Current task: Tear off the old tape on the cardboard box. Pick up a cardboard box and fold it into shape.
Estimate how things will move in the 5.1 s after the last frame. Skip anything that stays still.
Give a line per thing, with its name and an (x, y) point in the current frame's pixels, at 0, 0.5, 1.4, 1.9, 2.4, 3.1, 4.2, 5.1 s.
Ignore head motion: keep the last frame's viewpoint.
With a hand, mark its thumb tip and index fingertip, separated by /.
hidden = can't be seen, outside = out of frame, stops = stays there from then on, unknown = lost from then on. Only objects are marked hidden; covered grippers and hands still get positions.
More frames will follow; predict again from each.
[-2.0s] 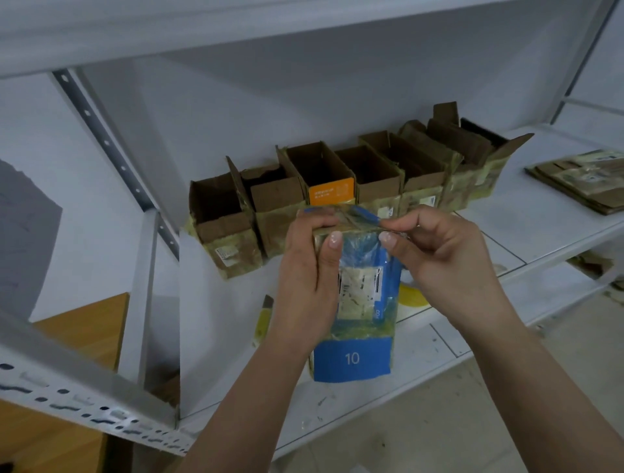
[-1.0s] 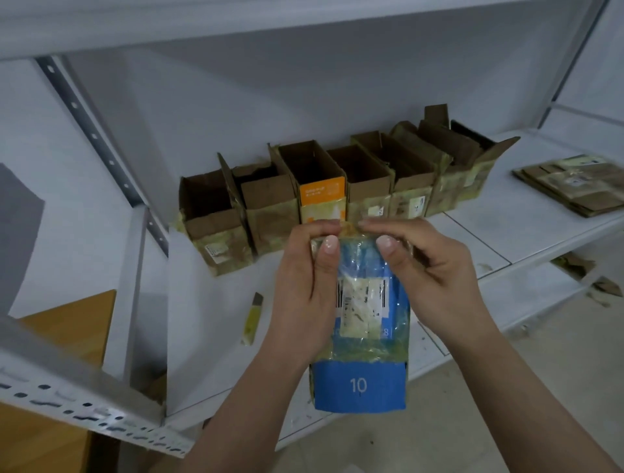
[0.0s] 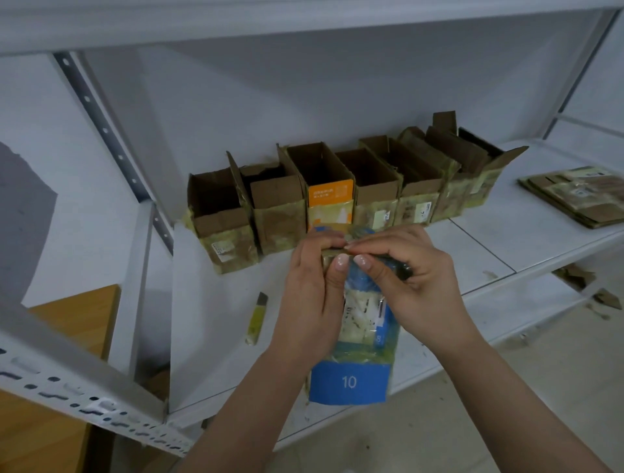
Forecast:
blue cardboard box marked 10: (358, 317) (330, 246) (428, 258) (569, 212) outside (589, 170) (507, 154) (505, 153)
left hand: (337, 252)/(345, 243) (286, 166)/(299, 187) (407, 280)/(382, 239) (517, 209)/(502, 219) (581, 210)/(580, 210) (581, 136)/(562, 150) (495, 157)/(488, 155) (601, 192)/(593, 191)
right hand: (357, 255)/(351, 243) (341, 329)/(341, 256) (469, 191)/(479, 221) (563, 241)/(593, 224) outside (620, 176)/outside (517, 130)/(523, 149) outside

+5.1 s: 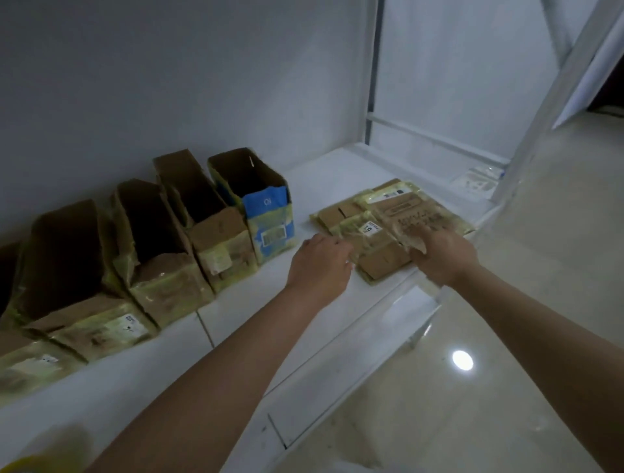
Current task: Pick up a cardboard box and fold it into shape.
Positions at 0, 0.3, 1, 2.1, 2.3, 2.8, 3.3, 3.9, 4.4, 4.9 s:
brown cardboard box with printed characters: (392, 224) (390, 226) (384, 227) (383, 275) (367, 318) outside outside outside outside outside
left hand: (351, 255)/(349, 249) (381, 245)/(373, 235) (385, 253)/(330, 231) (339, 282)/(311, 232) (314, 332)/(277, 259) outside unknown
right hand: (408, 247)/(415, 232) (427, 231)/(426, 220) (410, 237)/(430, 205) (436, 264)/(478, 277) (435, 311)/(481, 317) outside outside outside outside outside

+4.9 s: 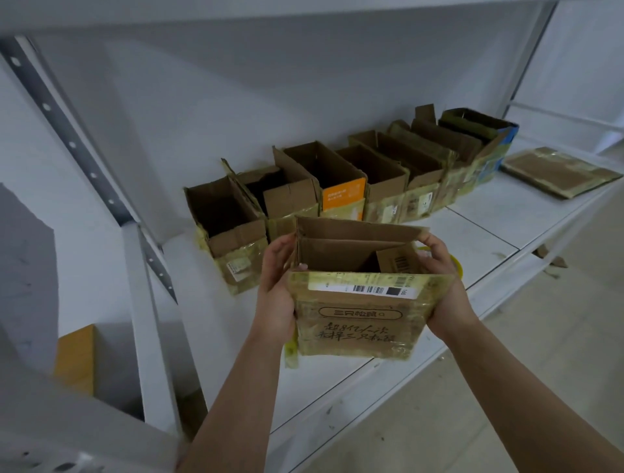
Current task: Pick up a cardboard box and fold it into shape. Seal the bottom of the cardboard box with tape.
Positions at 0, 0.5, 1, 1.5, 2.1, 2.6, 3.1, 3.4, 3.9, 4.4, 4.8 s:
brown cardboard box with printed characters: (361, 291) (359, 299) (362, 299) (370, 300) (375, 300) (406, 272) (423, 290) (422, 291) (412, 295) (412, 293) (410, 287)
yellow tape roll: (454, 266) (454, 266) (454, 266) (454, 266) (430, 270) (461, 260) (446, 225) (426, 236) (424, 235) (452, 233) (453, 242)
left hand: (306, 268)/(300, 238) (286, 252)/(313, 259) (318, 267)/(296, 254) (330, 242)/(307, 221) (392, 325)/(354, 231) (409, 296)/(377, 206) (441, 242)/(380, 203) (406, 210)/(383, 196) (373, 209)/(375, 195) (337, 211)/(350, 212) (314, 216)/(328, 213)
right hand: (414, 251)/(409, 236) (416, 245)/(413, 248) (415, 255)/(412, 250) (411, 258)/(416, 253) (425, 292)/(418, 267) (463, 268)/(456, 252) (434, 218)/(428, 217) (402, 232)/(408, 234) (437, 249)/(436, 238) (452, 196)/(430, 211) (406, 205)/(424, 222)

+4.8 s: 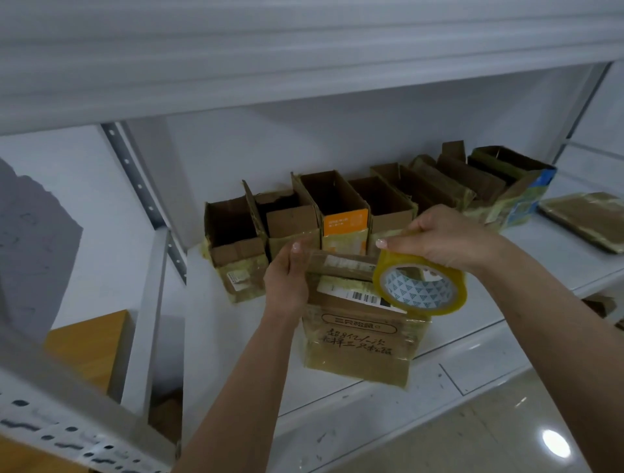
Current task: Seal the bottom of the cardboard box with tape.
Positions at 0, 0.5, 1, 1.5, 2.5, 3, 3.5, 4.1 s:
brown cardboard box with printed characters: (363, 320) (358, 322) (367, 324) (372, 334) (362, 314) (366, 308) (370, 304) (364, 302)
yellow tape roll: (419, 282) (413, 290) (426, 300) (432, 300) (455, 337) (451, 334) (447, 328) (443, 325)
yellow utility knife: (273, 350) (273, 350) (273, 350) (273, 350) (273, 350) (273, 350) (289, 319) (309, 279)
left hand: (294, 240)/(312, 239) (296, 266)/(312, 265) (320, 282)/(341, 293) (410, 320)/(378, 239) (362, 335)/(363, 252) (374, 328)/(379, 260) (333, 298)/(324, 270) (298, 288)/(297, 286)
right hand: (372, 241)/(393, 258) (360, 247)/(377, 259) (378, 259)/(393, 267) (382, 261)/(392, 264) (416, 297)/(424, 308) (414, 284)/(423, 304) (415, 279)/(429, 292) (410, 277)/(423, 292)

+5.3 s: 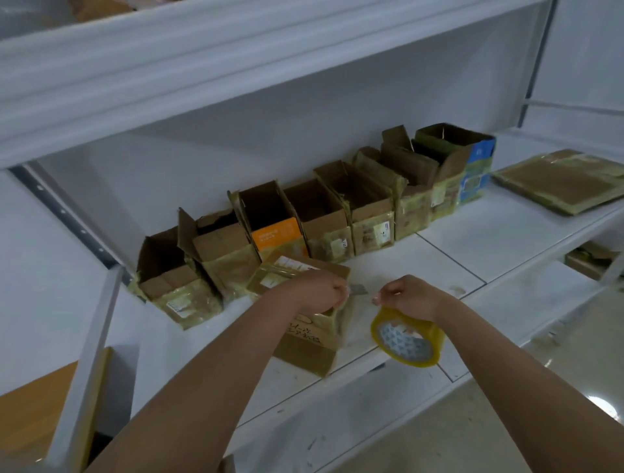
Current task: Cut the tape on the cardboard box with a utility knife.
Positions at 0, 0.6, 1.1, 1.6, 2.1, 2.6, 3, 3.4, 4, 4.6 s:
brown cardboard box with printed characters: (302, 312) (299, 310) (298, 310) (274, 320) (266, 320) (266, 320) (266, 320) (266, 320) (271, 318) (274, 319)
yellow tape roll: (407, 336) (400, 341) (409, 341) (363, 353) (331, 358) (317, 354) (365, 362) (363, 362) (345, 368) (346, 369)
yellow utility knife: (349, 291) (339, 272) (345, 273) (260, 331) (254, 306) (251, 310) (188, 323) (206, 321) (210, 343) hidden
left hand: (347, 284)/(337, 303) (342, 276)/(333, 283) (346, 293)/(337, 262) (275, 358)/(292, 309) (297, 291)/(295, 317) (284, 297)/(273, 316) (220, 304)/(206, 326) (230, 311)/(216, 332) (230, 325)/(236, 351) (234, 331)/(248, 366)
right hand: (371, 297)/(376, 306) (373, 291)/(380, 311) (386, 291)/(383, 304) (323, 305)/(328, 319) (298, 300)/(307, 326) (293, 303)/(299, 302) (310, 320)/(332, 320) (314, 323)/(334, 327) (303, 330)/(321, 334) (301, 329)/(319, 336)

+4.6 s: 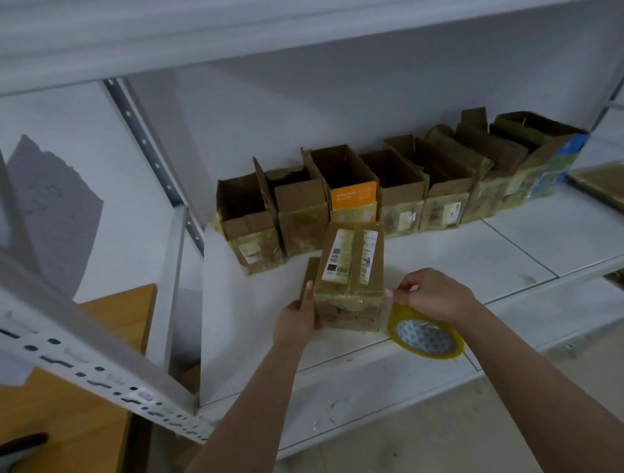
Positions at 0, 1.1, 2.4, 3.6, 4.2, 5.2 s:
brown cardboard box with printed characters: (349, 276) (356, 272) (354, 273) (367, 292) (363, 282) (351, 284)
yellow tape roll: (425, 332) (454, 350) (461, 343) (475, 312) (468, 310) (444, 312)
yellow utility knife: hidden (379, 253) (390, 271) (385, 279) (381, 290) (304, 257)
left hand: (309, 282)/(316, 317) (379, 252)/(374, 279) (392, 295)/(379, 284) (383, 313)/(386, 272) (374, 313)/(390, 278) (329, 255)/(315, 273)
right hand: (382, 288)/(397, 298) (406, 311)/(414, 313) (434, 288)/(426, 304) (462, 252)/(449, 267) (448, 250)/(436, 264) (429, 266)/(411, 268)

